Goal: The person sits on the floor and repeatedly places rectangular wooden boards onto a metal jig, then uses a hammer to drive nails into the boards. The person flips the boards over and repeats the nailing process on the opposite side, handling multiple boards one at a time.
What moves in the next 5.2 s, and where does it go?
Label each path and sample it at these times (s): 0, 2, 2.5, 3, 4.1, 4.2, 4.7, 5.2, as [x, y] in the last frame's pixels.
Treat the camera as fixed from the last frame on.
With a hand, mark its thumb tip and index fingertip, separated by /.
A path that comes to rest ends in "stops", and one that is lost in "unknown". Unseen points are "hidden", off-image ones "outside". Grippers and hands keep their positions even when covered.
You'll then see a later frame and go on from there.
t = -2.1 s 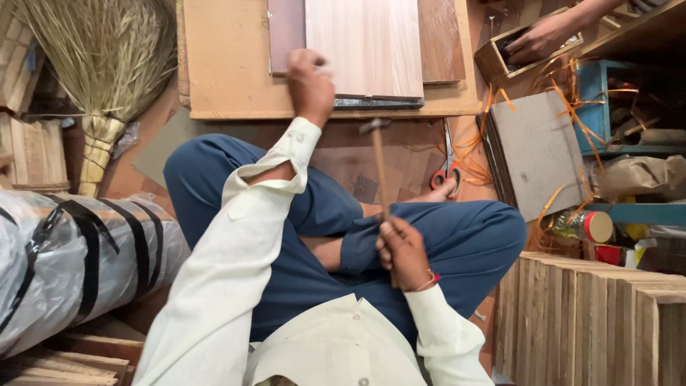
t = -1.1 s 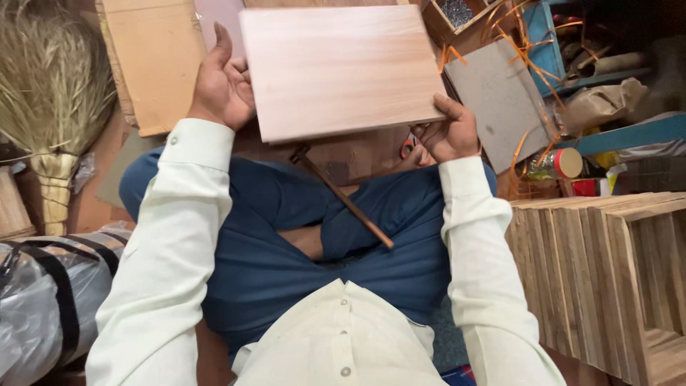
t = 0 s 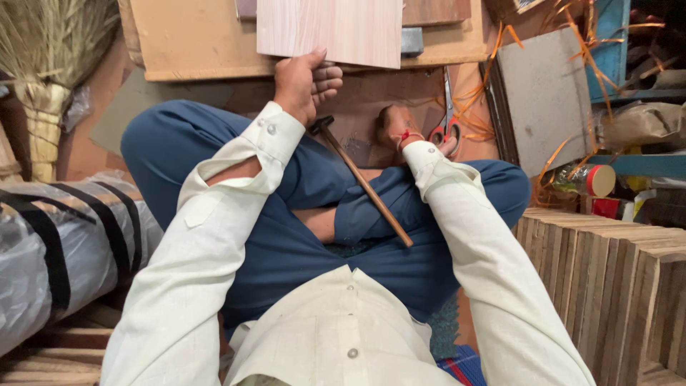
small hammer with wooden handle: [362, 182] [340, 176] [396, 127] [379, 88] [394, 70] [386, 78] [401, 64] [384, 95]
pinkish wood-grain board with frame backing: [330, 24] hidden [348, 37] [347, 20] outside outside [335, 3] outside
right hand: [380, 124]/[379, 120] [320, 160]/[325, 138] [377, 173]/[373, 171] [391, 137]/[395, 116] [396, 133]/[398, 118] [390, 130]/[391, 116] [403, 132]/[409, 114] [393, 128]/[391, 129]

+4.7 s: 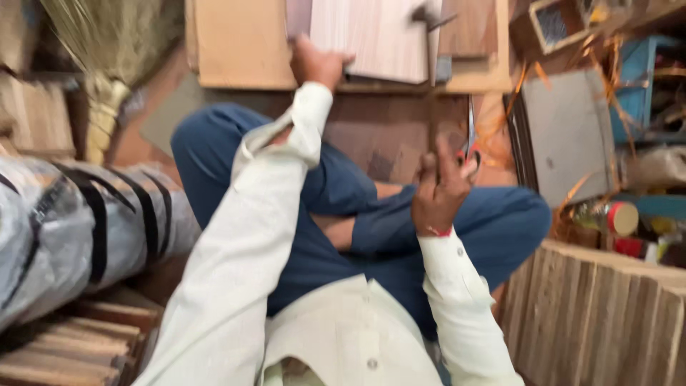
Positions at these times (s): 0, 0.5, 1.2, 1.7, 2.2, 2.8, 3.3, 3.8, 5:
small hammer with wooden handle: [432, 91] [412, 118] [386, 205] stops
pinkish wood-grain board with frame backing: [373, 34] [378, 17] [417, 10] [361, 101] hidden hidden hidden hidden hidden
left hand: [352, 52]/[313, 39] [355, 48]/[314, 39] [312, 1]/outside [215, 0]/[255, 18] outside outside outside [275, 33]/[283, 21] [391, 109]/[405, 110]
right hand: [426, 154]/[433, 139] [416, 151]/[414, 152] [474, 130]/[462, 124] [467, 141]/[486, 111] [503, 5]/outside unknown

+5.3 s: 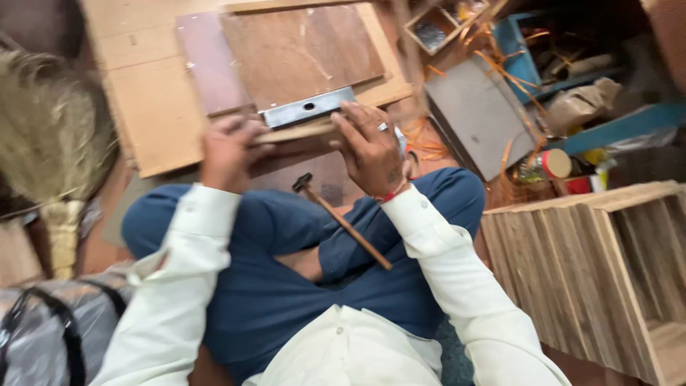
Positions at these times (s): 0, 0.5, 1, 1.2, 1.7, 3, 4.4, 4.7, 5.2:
open rectangular wooden frame: [322, 59] [292, 61] [287, 37] [261, 43] [282, 55] [270, 55] stops
whitish wood-grain board: [482, 116] [482, 116] [482, 116] [482, 116] [482, 116] [482, 116] [479, 119] [484, 114] [538, 106]
left hand: [257, 123]/[257, 120] [237, 99]/[242, 102] [231, 100]/[227, 92] [202, 100]/[198, 97] [227, 106]/[219, 103] [236, 114]/[234, 102] [428, 102]/[424, 91] [430, 78]/[425, 74] [424, 87]/[416, 81]
right hand: [340, 137]/[339, 116] [398, 77]/[406, 74] [369, 77]/[375, 61] [339, 86]/[346, 65] [354, 85]/[358, 74] [481, 184]/[486, 176] [453, 184]/[468, 183] [469, 182]/[486, 178] [642, 124]/[640, 123]

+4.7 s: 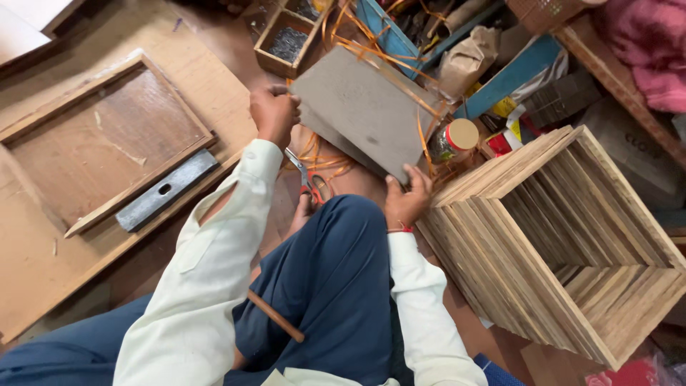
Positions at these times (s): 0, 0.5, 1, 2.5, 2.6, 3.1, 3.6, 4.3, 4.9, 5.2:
whitish wood-grain board: [367, 109] [393, 100] [235, 97] [105, 137] [105, 137] [99, 137] [93, 136] [99, 153] [129, 182] [141, 187]
left hand: [298, 92]/[294, 88] [277, 117]/[271, 110] [117, 122]/[143, 116] [101, 217]/[62, 207] [105, 223]/[70, 210] [92, 226]/[65, 215] [89, 220]/[59, 210] [91, 226]/[64, 218] [246, 229]/[247, 227] [250, 233]/[251, 233]
right hand: [388, 178]/[403, 167] [505, 81]/[504, 80] [381, 84]/[371, 74] [231, 135]/[220, 118] [231, 136]/[223, 121] [222, 136]/[216, 125] [219, 128]/[210, 121] [229, 147]/[222, 140] [230, 148]/[217, 146] [222, 152]/[213, 147]

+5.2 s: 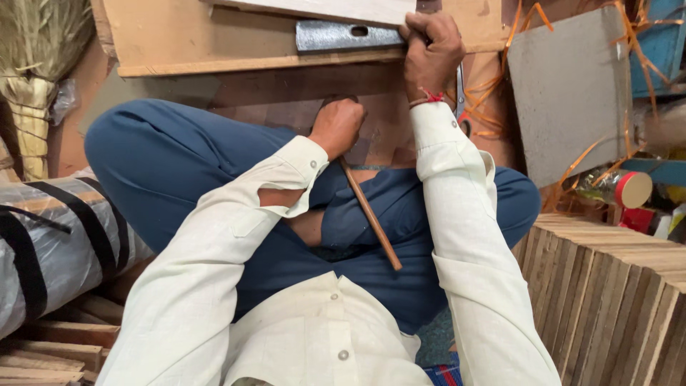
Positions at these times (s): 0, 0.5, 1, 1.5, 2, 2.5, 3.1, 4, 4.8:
small hammer with wooden handle: [361, 199] [361, 199] [361, 199] [361, 199] [361, 199] [368, 202] [415, 148] [460, 55] [443, 67]
whitish wood-grain board: [322, 6] [342, 9] outside outside outside outside outside outside outside
left hand: [354, 125]/[355, 125] [361, 128]/[362, 131] [363, 116]/[368, 111] [369, 104]/[375, 102] outside [388, 11]/[393, 13] [386, 14]/[397, 17] [380, 5]/[387, 5] [381, 9]/[388, 10]
right hand: [411, 28]/[412, 18] [406, 25]/[412, 18] [410, 28]/[411, 19] [405, 20]/[405, 13] [406, 26]/[407, 16] [345, 152]/[352, 144] [398, 173]/[412, 152] [439, 142]/[452, 120] [426, 136]/[438, 119]

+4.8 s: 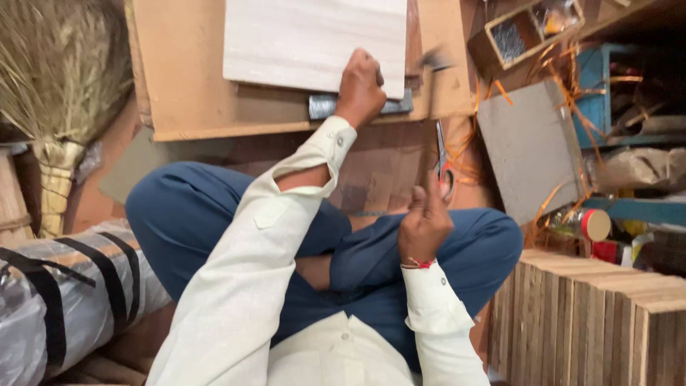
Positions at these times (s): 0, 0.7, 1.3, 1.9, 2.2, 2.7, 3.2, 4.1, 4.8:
small hammer with wooden handle: [431, 134] [407, 196] [352, 228] stops
whitish wood-grain board: [315, 39] [317, 29] [329, 16] [328, 32] [332, 34] [342, 41] [353, 43] [379, 80] [381, 53]
left hand: [371, 84]/[377, 85] [291, 59]/[280, 38] [260, 50]/[241, 36] [252, 78]/[242, 71] [250, 70]/[247, 66] [269, 80]/[259, 71] [284, 106]/[284, 92] [309, 97]/[309, 93] [314, 92]/[316, 87]
right hand: [416, 187]/[425, 173] [403, 213]/[395, 211] [400, 169]/[398, 161] [430, 83]/[418, 87] [435, 83]/[429, 92] [431, 87]/[424, 82] [440, 84]/[436, 76] [374, 178]/[371, 173] [365, 173]/[370, 168]

